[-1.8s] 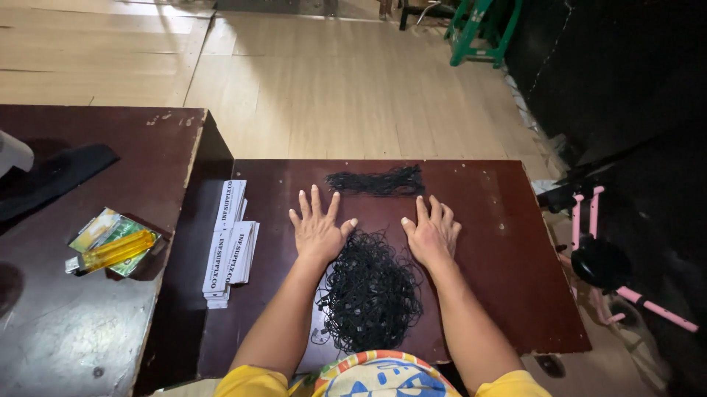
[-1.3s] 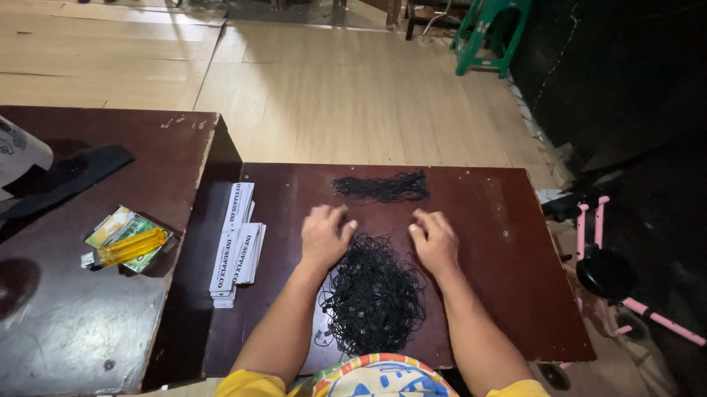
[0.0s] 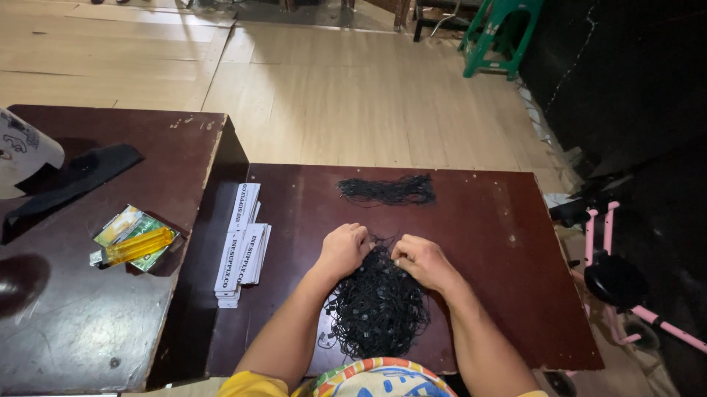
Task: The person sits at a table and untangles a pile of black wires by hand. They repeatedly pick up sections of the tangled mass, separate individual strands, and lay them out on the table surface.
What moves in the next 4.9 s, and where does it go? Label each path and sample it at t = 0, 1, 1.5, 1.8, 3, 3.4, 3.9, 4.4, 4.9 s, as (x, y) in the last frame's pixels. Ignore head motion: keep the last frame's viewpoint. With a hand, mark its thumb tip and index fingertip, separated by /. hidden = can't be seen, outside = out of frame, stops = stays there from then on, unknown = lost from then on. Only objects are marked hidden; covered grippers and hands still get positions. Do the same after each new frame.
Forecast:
single black wire strand: hidden hidden hidden hidden (399, 247) (396, 226) (391, 226) (393, 225) (385, 219)
left hand: (370, 245)/(362, 244) (383, 247)/(385, 237) (379, 245)/(383, 237) (378, 245)/(385, 237) (389, 252)/(391, 252) (365, 229)/(367, 231) (350, 223)/(347, 223) (358, 228)/(356, 229) (349, 225)/(342, 224)
right hand: (394, 262)/(396, 260) (391, 247)/(387, 247) (396, 246)/(387, 245) (393, 252)/(389, 248) (412, 237)/(410, 233) (433, 227)/(434, 221) (434, 226)/(434, 220) (432, 228)/(433, 221) (426, 227)/(424, 222)

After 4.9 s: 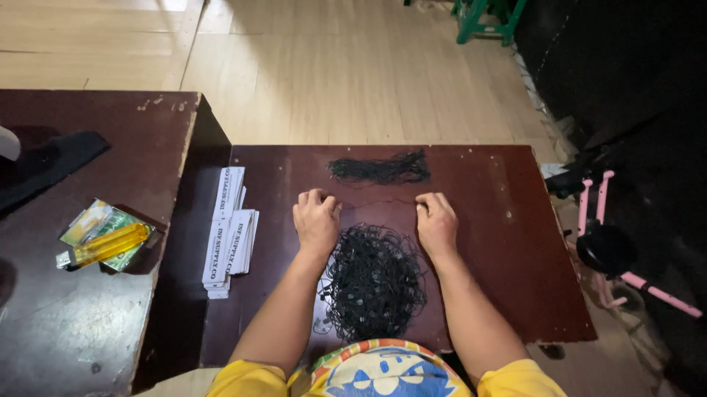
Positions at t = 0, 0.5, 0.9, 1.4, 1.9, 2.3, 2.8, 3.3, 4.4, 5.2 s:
left hand: (340, 207)/(333, 206) (325, 212)/(327, 210) (346, 225)/(335, 209) (354, 221)/(337, 197) (358, 216)/(340, 196) (362, 216)/(340, 192) (363, 217)/(361, 197) (374, 222)/(361, 198) (357, 229)/(357, 223) (357, 224)/(357, 220)
right hand: (420, 206)/(419, 201) (434, 209)/(427, 202) (429, 211)/(421, 206) (423, 211)/(425, 201) (416, 211)/(424, 198) (409, 209)/(428, 190) (413, 212)/(413, 197) (402, 215)/(410, 192) (387, 233)/(383, 227) (390, 233)/(389, 226)

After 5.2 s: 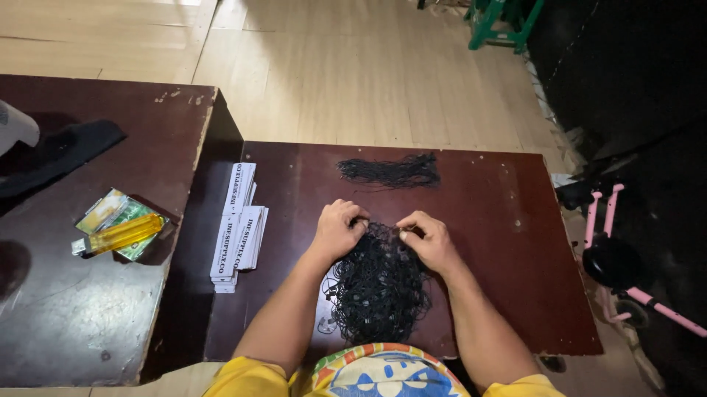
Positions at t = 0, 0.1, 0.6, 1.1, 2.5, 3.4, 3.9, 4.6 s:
single black wire strand: hidden hidden hidden (410, 230) (391, 205) (395, 201) (394, 192) hidden
left hand: (366, 225)/(366, 220) (367, 224)/(367, 219) (380, 225)/(383, 211) (399, 243)/(401, 245) (351, 206)/(344, 206) (358, 218)/(356, 203) (366, 217)/(348, 191) (387, 223)/(379, 200)
right hand: (399, 234)/(398, 227) (397, 233)/(395, 232) (395, 234)/(397, 232) (421, 216)/(420, 214) (433, 208)/(433, 202) (435, 214)/(437, 206) (425, 214)/(438, 195) (402, 223)/(405, 199)

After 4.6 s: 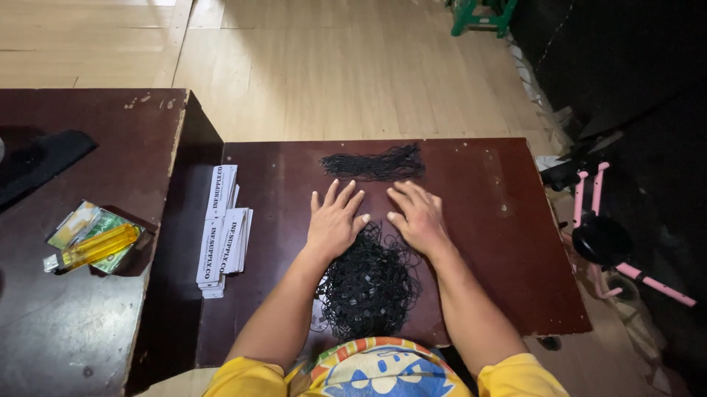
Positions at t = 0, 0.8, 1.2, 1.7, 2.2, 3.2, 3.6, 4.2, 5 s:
left hand: (369, 217)/(361, 193) (337, 207)/(344, 198) (344, 208)/(348, 204) (343, 208)/(348, 204) (359, 218)/(361, 210) (356, 232)/(359, 225) (381, 238)/(380, 217) (367, 231)/(372, 227) (356, 242)/(365, 241)
right hand: (386, 215)/(387, 191) (384, 227)/(378, 221) (370, 239)/(373, 240) (377, 241)/(377, 238) (399, 218)/(390, 214) (378, 225)/(379, 225) (383, 223)/(381, 218) (400, 213)/(394, 207) (392, 214)/(383, 210)

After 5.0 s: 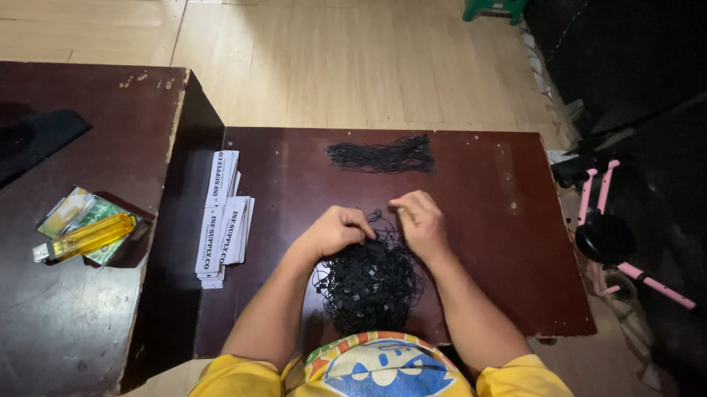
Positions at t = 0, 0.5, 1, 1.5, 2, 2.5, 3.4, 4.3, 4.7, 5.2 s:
single black wire strand: hidden hidden hidden hidden (393, 216) (401, 203) (382, 177) (382, 173) (382, 173) hidden
left hand: (363, 236)/(373, 236) (359, 208)/(365, 194) (366, 210)/(369, 206) (371, 214)/(377, 202) (388, 226)/(391, 215) (370, 216)/(369, 221) (324, 189)/(324, 180) (362, 203)/(338, 178) (363, 203)/(338, 173) (381, 210)/(364, 180)
right hand: (401, 208)/(392, 204) (383, 214)/(387, 216) (407, 200)/(400, 196) (391, 216)/(394, 214) (403, 202)/(397, 201) (446, 188)/(443, 182) (443, 191)/(441, 179) (416, 197)/(430, 178) (415, 197)/(431, 175) (393, 207)/(400, 181)

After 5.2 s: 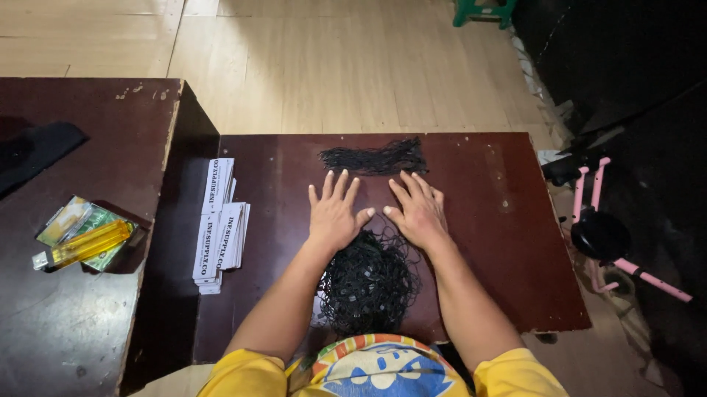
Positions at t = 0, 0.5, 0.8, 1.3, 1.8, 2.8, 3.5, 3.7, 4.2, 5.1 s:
single black wire strand: hidden hidden hidden hidden hidden (391, 214) (375, 187) (377, 188) (378, 187) (376, 177)
left hand: (373, 211)/(357, 183) (332, 200)/(341, 187) (333, 208)/(343, 194) (373, 238)/(367, 233) (368, 218)/(369, 216) (375, 226)/(375, 227) (318, 194)/(316, 180) (322, 198)/(324, 182) (340, 205)/(331, 186) (347, 196)/(326, 172)
right hand: (385, 209)/(391, 183) (407, 201)/(403, 193) (404, 204)/(399, 198) (403, 204)/(397, 198) (380, 216)/(373, 210) (414, 195)/(415, 197) (430, 194)/(428, 188) (438, 194)/(433, 186) (423, 198)/(424, 188) (410, 195)/(426, 174)

